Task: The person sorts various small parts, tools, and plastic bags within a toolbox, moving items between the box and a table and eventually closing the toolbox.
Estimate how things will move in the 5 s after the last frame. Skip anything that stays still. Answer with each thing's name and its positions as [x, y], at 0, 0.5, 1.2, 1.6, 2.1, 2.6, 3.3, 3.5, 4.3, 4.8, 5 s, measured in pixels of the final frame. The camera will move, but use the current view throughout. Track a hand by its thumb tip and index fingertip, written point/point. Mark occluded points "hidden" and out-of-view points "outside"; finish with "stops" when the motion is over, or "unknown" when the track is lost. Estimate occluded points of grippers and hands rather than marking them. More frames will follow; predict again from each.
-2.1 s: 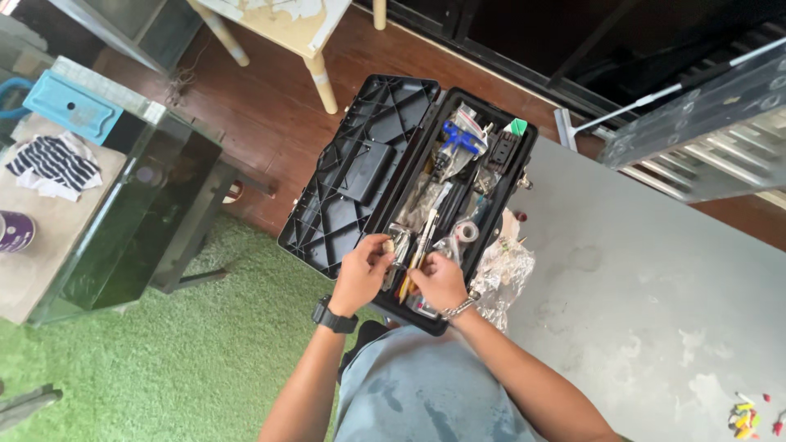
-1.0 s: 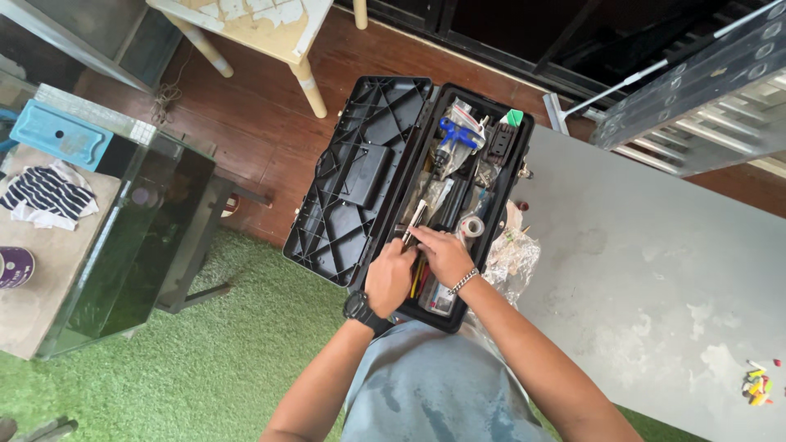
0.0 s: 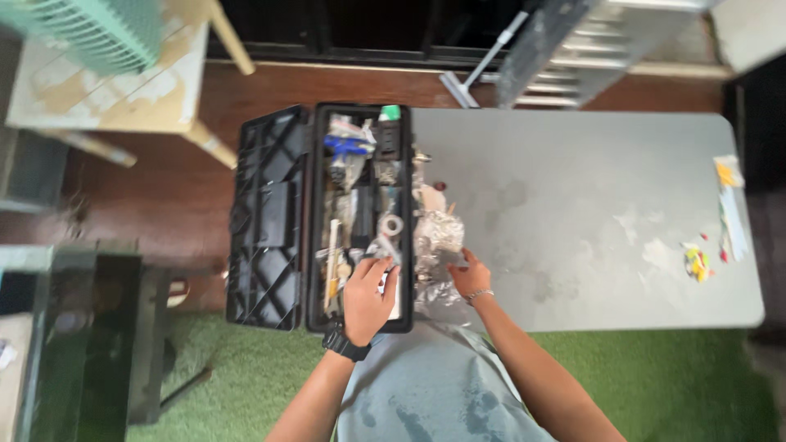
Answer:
bunch of colorful wall plugs: [696, 262] [696, 262] [648, 262] [660, 262] [659, 260] [662, 255] [660, 254] [659, 254] [687, 290] [676, 291] [674, 283]
left hand: [396, 271]/[392, 259] [537, 282]/[537, 272] [629, 293]/[627, 287] [646, 252]/[674, 235] [635, 256]/[664, 246] [621, 251]/[632, 238] [618, 253]/[622, 240] [620, 252]/[623, 239] [635, 259]/[639, 258] [628, 237]/[628, 243] [631, 256]/[617, 256]
right hand: [448, 265]/[464, 248] [534, 257]/[537, 254] [639, 270]/[675, 268] [641, 277]/[661, 264] [647, 278]/[677, 262] [640, 257]/[665, 238] [650, 248]/[660, 254] [651, 245]/[655, 256] [698, 282]/[693, 284] [686, 279]/[677, 273] [685, 272]/[673, 272]

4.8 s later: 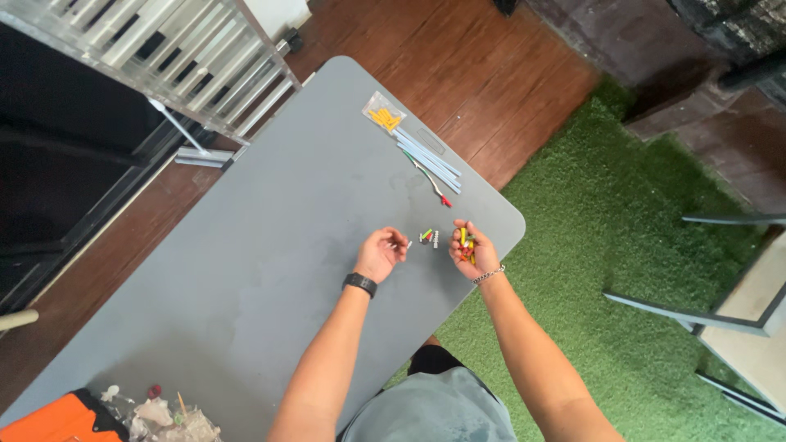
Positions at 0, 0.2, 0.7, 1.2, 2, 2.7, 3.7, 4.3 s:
bunch of colorful wall plugs: [467, 244] [458, 241] [463, 247] hidden hidden hidden [456, 243] [449, 254]
left hand: [388, 234]/[394, 239] [415, 236]/[405, 243] [411, 231]/[410, 243] [434, 233]/[421, 235] [424, 239]/[414, 236] [402, 238]/[395, 240] [416, 240]/[408, 239] [402, 240]/[400, 257]
right hand: [470, 221]/[459, 224] [462, 219]/[453, 228] [465, 221]/[455, 232] [451, 232]/[453, 240] [428, 240]/[432, 233] [424, 239]/[429, 233] [454, 227]/[449, 234] [443, 238]/[438, 246]

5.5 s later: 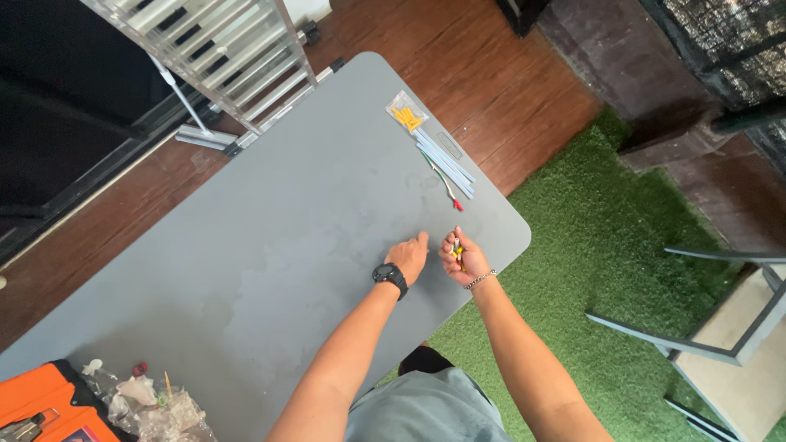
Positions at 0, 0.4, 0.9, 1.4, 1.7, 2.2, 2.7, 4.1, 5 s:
bunch of colorful wall plugs: [457, 254] [429, 241] [273, 284] [134, 399] [122, 408] [108, 372] [96, 374] outside outside
left hand: [427, 248]/[420, 245] [406, 225]/[410, 232] [238, 288]/[248, 289] [87, 424]/[88, 435] [58, 436]/outside [64, 368]/[82, 357] [65, 363]/[92, 358] [45, 421]/[43, 415] outside
right hand: [459, 226]/[454, 241] [433, 217]/[427, 229] [278, 247]/[278, 263] [137, 352]/[138, 367] [133, 362]/[128, 376] [113, 330]/[111, 344] [106, 339]/[108, 349] [78, 404]/[74, 411] [251, 359]/[261, 334]

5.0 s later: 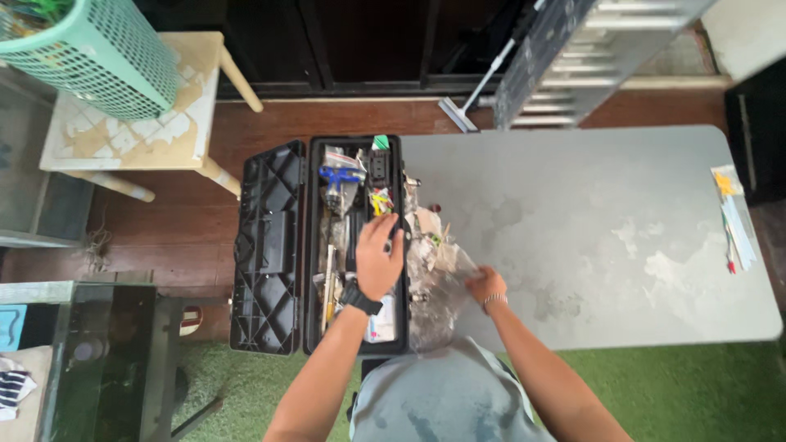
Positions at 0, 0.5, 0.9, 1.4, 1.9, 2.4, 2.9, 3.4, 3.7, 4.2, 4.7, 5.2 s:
short wire with red clip: [728, 250] [728, 250] [728, 250] [702, 251] [677, 261] [645, 259] [643, 254] [630, 219] [649, 183] [531, 249] [434, 280] [342, 260]
bundle of translucent glue sticks: [739, 233] [739, 233] [739, 233] [739, 233] [739, 233] [716, 226] [756, 187] [715, 181] [663, 197] [558, 239] [475, 272] [381, 187]
small clear bag of yellow parts: [726, 182] [726, 182] [726, 182] [726, 182] [726, 182] [726, 182] [747, 174] [716, 180] [668, 200] [543, 270] [457, 314] [378, 243]
left hand: [398, 231]/[394, 216] [477, 291]/[475, 273] [512, 296]/[508, 279] [624, 299]/[614, 291] [640, 248]/[636, 252] [628, 277]/[619, 269] [612, 268]/[612, 262] [625, 240]/[614, 241] [643, 201]/[630, 193] [528, 259]/[522, 257] [448, 294]/[438, 290] [352, 270]/[356, 266]
right hand: [464, 278]/[480, 266] [468, 242]/[475, 228] [601, 259]/[601, 255] [687, 266]/[687, 267] [656, 244]/[656, 247] [689, 243]/[705, 241] [721, 200]/[730, 203] [679, 197]/[677, 196] [615, 222]/[619, 219] [529, 255]/[531, 256] [462, 285]/[460, 279] [383, 206]/[386, 202]

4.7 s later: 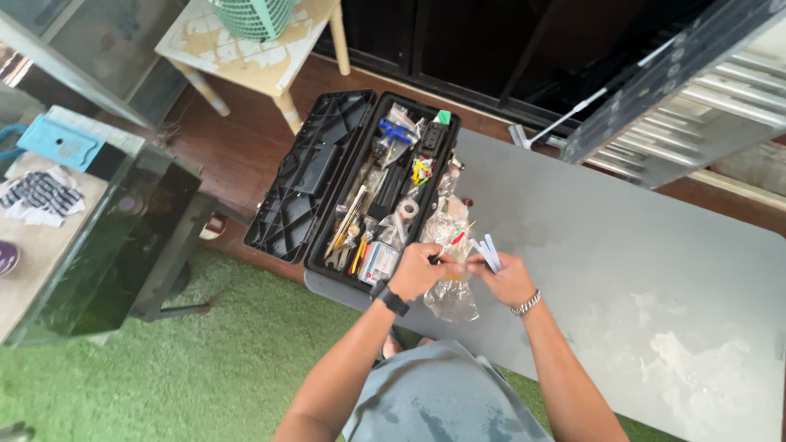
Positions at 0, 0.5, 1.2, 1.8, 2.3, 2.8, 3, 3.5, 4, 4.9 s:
short wire with red clip: [450, 246] [377, 198] [372, 168] [395, 163] [436, 195] [470, 207] [476, 222] [476, 200] hidden hidden
bundle of translucent glue sticks: [489, 254] [434, 153] [442, 153] [466, 215] [454, 197] [474, 224] [491, 237] [482, 215] [453, 178] [516, 246]
small clear bag of yellow parts: [461, 269] [415, 191] [402, 165] [419, 155] stops
black toolbox tray: [387, 193] [387, 193] [387, 193] [387, 193] [387, 193] [395, 192] [394, 192] [368, 184] [345, 185] [397, 192]
left hand: [457, 266]/[449, 261] [382, 214]/[387, 213] [384, 195]/[376, 194] [398, 181]/[387, 179] [435, 218]/[436, 214] [404, 185]/[397, 177] [403, 182]/[395, 173] [376, 171]/[377, 169] [355, 173]/[355, 167] [403, 183]/[397, 174]
right hand: [472, 269]/[472, 263] [429, 176]/[433, 175] [434, 176]/[441, 177] [461, 218]/[458, 216] [442, 213]/[439, 220] [466, 228]/[461, 230] [479, 239]/[476, 235] [468, 218]/[462, 213] [445, 201]/[440, 201] [512, 244]/[510, 238]

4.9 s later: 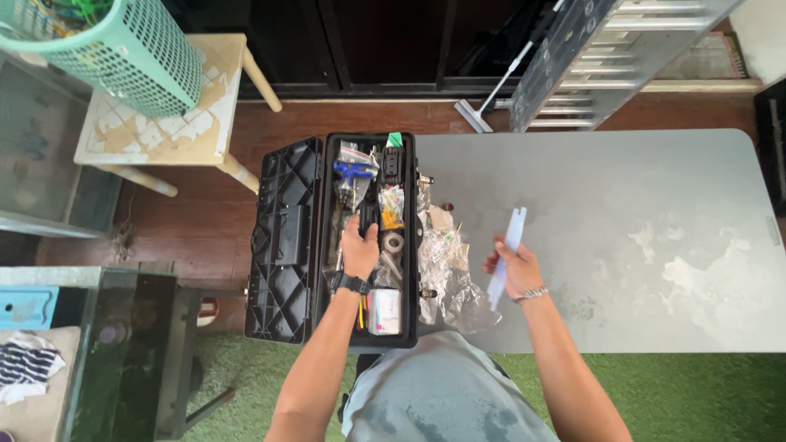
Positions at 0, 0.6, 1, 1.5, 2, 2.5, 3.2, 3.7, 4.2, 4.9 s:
bundle of translucent glue sticks: [507, 255] [398, 239] [356, 237] [382, 224] [388, 228] [389, 226] [389, 221] [391, 222] [388, 230] [393, 223]
left hand: [373, 226]/[364, 218] [386, 282]/[371, 261] [352, 275]/[346, 255] [389, 254]/[393, 253] [398, 253]/[400, 251] [390, 258]/[368, 226] [388, 273]/[374, 236] [395, 263]/[386, 241] [391, 271]/[381, 243] [391, 269]/[382, 241]
right hand: [500, 245]/[495, 239] [394, 244]/[387, 241] [358, 245]/[350, 243] [383, 209]/[376, 182] [390, 208]/[380, 197] [385, 207]/[384, 193] [387, 226]/[384, 197] [392, 233]/[391, 196] [405, 256]/[406, 253] [408, 265]/[408, 255]

